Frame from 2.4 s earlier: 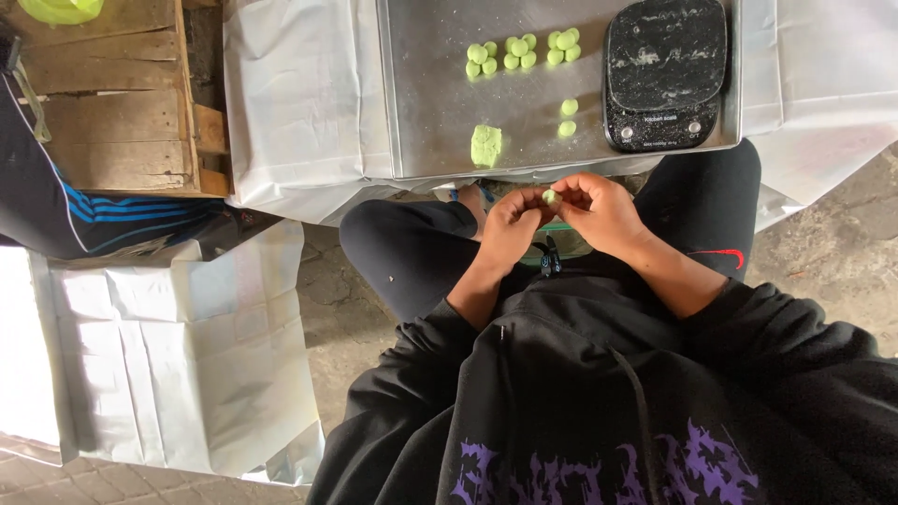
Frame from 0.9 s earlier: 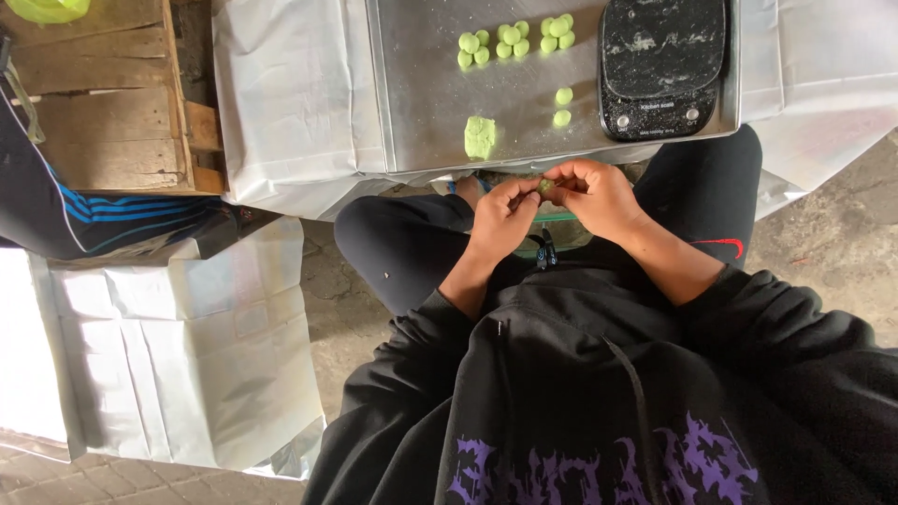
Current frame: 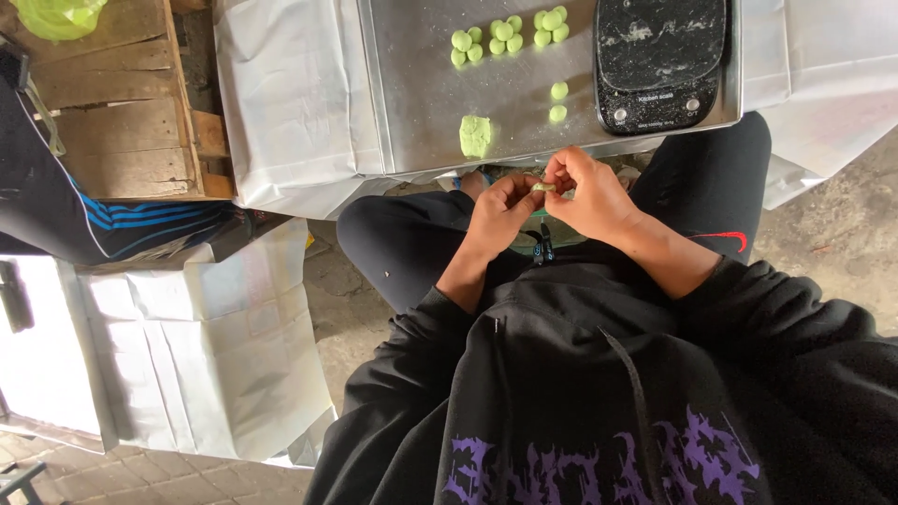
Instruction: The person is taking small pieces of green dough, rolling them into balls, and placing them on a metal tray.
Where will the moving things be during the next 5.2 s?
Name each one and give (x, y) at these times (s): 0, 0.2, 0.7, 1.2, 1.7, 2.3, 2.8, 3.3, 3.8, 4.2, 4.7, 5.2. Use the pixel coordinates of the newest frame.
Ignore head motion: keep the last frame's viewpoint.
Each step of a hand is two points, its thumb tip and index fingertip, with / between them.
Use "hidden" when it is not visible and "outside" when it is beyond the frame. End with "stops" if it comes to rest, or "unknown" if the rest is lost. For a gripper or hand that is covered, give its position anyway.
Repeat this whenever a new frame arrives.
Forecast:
small green dough piece: (543, 187) (549, 191) (536, 185) (533, 189) (532, 188) (557, 210) (558, 210) (543, 287) (539, 287) (535, 290) (545, 227) (560, 219)
left hand: (539, 191)/(540, 182) (543, 192)/(544, 185) (532, 186)/(534, 183) (537, 194)/(541, 184) (530, 195)/(535, 183) (525, 249)/(532, 208) (520, 229)/(529, 209) (509, 217)/(518, 206) (504, 210)/(506, 221) (494, 208)/(508, 229) (531, 226)/(538, 215) (553, 215)/(554, 207)
right hand: (550, 193)/(547, 172) (558, 192)/(559, 176) (545, 192)/(546, 176) (537, 194)/(542, 181) (540, 201)/(539, 181) (565, 217)/(564, 200) (564, 218)/(563, 201) (557, 290)/(507, 239) (551, 292)/(500, 256) (545, 296)/(519, 284) (555, 238)/(544, 224) (566, 222)/(563, 208)

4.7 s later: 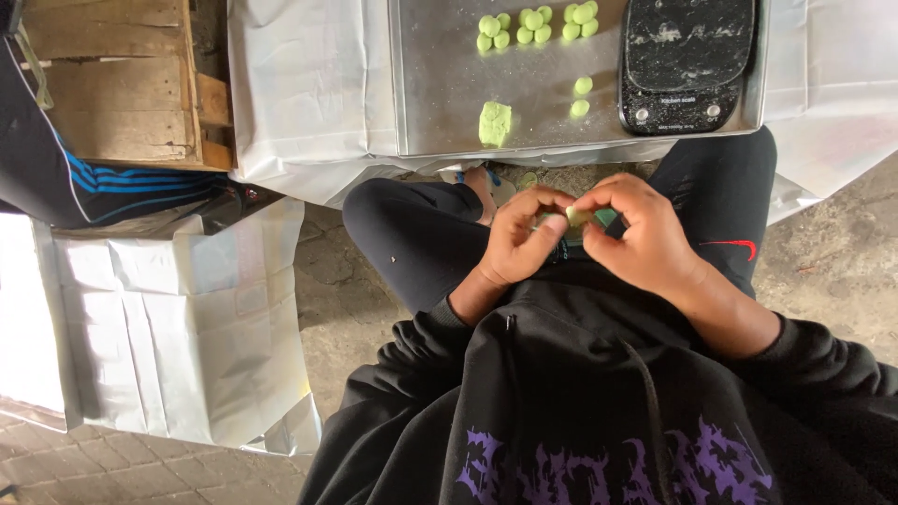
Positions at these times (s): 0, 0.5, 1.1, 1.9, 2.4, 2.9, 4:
small green dough piece: (574, 215) (585, 210) (580, 188) (602, 188) (597, 183) (576, 187) (572, 181)
left hand: (560, 214)/(567, 203) (579, 206)/(580, 198) (570, 195)/(573, 186) (592, 192)/(595, 176) (587, 187)/(586, 171) (569, 194)/(568, 181) (572, 181)/(571, 179)
right hand: (583, 227)/(574, 211) (590, 214)/(589, 200) (594, 191)/(597, 184) (610, 195)/(622, 174) (607, 188)/(602, 171) (592, 196)/(589, 177) (582, 188)/(580, 185)

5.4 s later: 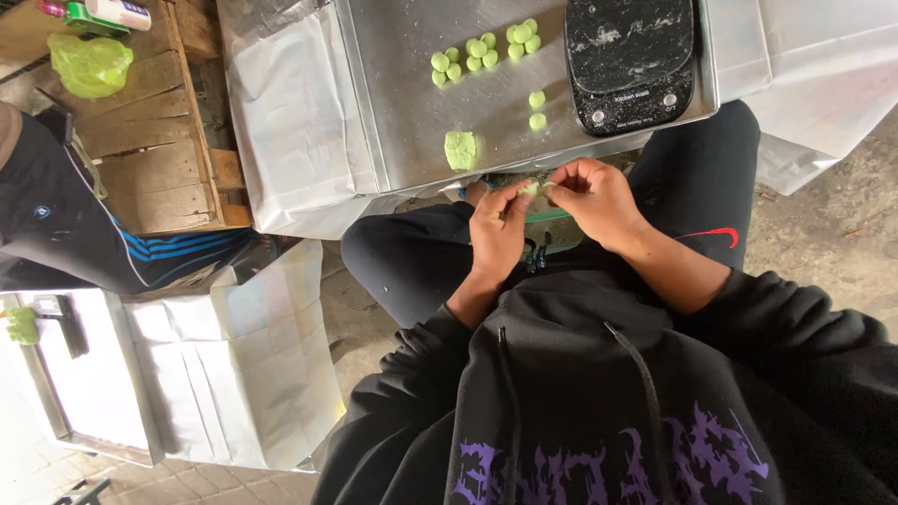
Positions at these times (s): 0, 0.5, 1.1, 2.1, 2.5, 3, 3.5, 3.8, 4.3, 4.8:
small green dough piece: (532, 188) (530, 196) (524, 193) (531, 198) (553, 200) (532, 196) (518, 199) (521, 208) (521, 211) (533, 204)
left hand: (523, 197)/(527, 183) (530, 199)/(533, 186) (522, 203)/(527, 189) (525, 205)/(531, 189) (540, 207)/(543, 195) (528, 206)/(527, 194) (520, 203)/(521, 193) (522, 212)/(523, 196) (521, 208)/(521, 200) (526, 209)/(531, 199)
right hand: (547, 192)/(550, 185) (548, 202)/(541, 175) (535, 201)/(532, 200) (540, 203)/(535, 188) (558, 202)/(567, 182) (543, 203)/(539, 187) (528, 209)/(525, 192) (533, 214)/(525, 200) (536, 213)/(532, 207) (542, 201)/(539, 190)

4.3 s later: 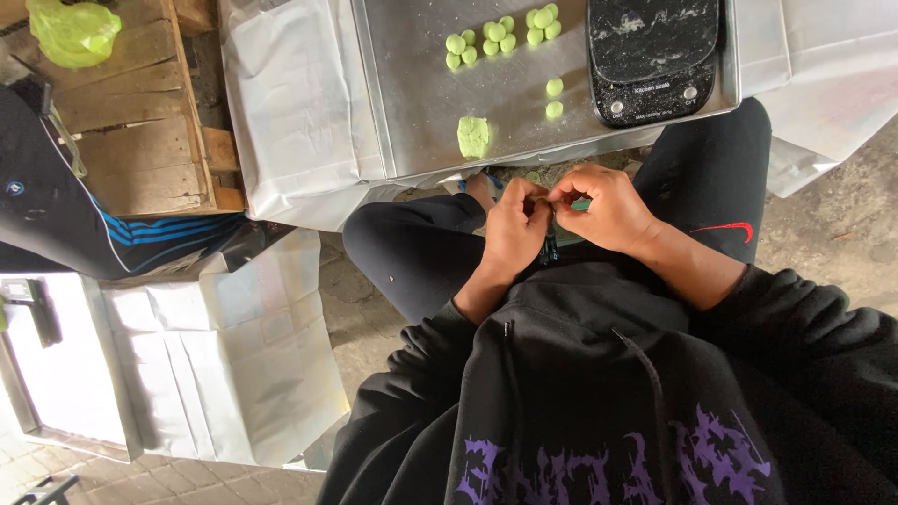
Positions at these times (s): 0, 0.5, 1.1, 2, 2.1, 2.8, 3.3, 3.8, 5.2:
right hand: (558, 203)/(555, 197) (564, 191)/(561, 180) (546, 207)/(539, 180) (560, 191)/(555, 182) (563, 188)/(559, 178) (550, 201)/(540, 183) (555, 202)/(546, 197) (565, 196)/(552, 187) (568, 194)/(560, 188)

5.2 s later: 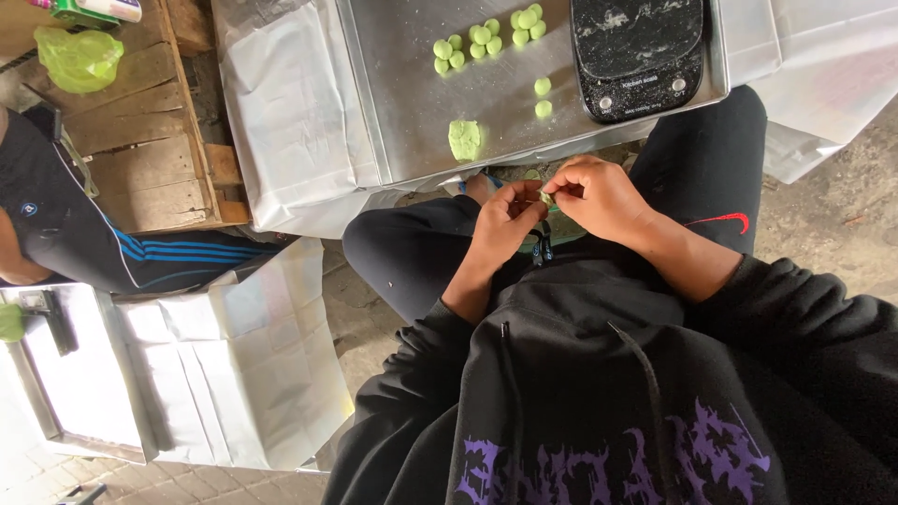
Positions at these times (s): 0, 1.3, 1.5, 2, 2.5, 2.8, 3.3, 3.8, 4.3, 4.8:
left hand: (540, 205)/(541, 185) (531, 198)/(532, 180) (537, 199)/(540, 183) (534, 192)/(537, 180) (529, 201)/(530, 197) (536, 202)/(535, 196) (532, 196)/(529, 193) (540, 202)/(538, 193) (535, 199)/(538, 193) (527, 190)/(530, 183)
right hand: (558, 193)/(550, 188) (544, 197)/(548, 183) (554, 196)/(547, 189) (548, 194)/(543, 180) (543, 200)/(539, 198) (551, 191)/(542, 190) (540, 211)/(530, 187) (552, 206)/(542, 177) (556, 192)/(549, 173) (542, 199)/(539, 172)

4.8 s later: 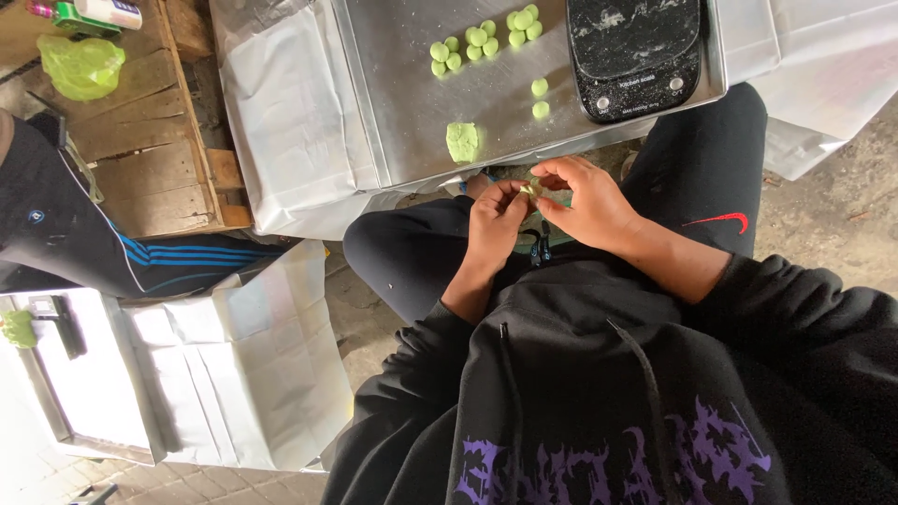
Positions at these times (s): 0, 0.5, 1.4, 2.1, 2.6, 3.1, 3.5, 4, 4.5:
right hand: (540, 200)/(536, 173) (546, 198)/(537, 192) (546, 192)/(542, 188) (549, 201)/(541, 185) (546, 200)/(539, 193) (546, 201)/(528, 186) (543, 197)/(535, 173) (540, 204)/(533, 197) (535, 209)/(523, 193)

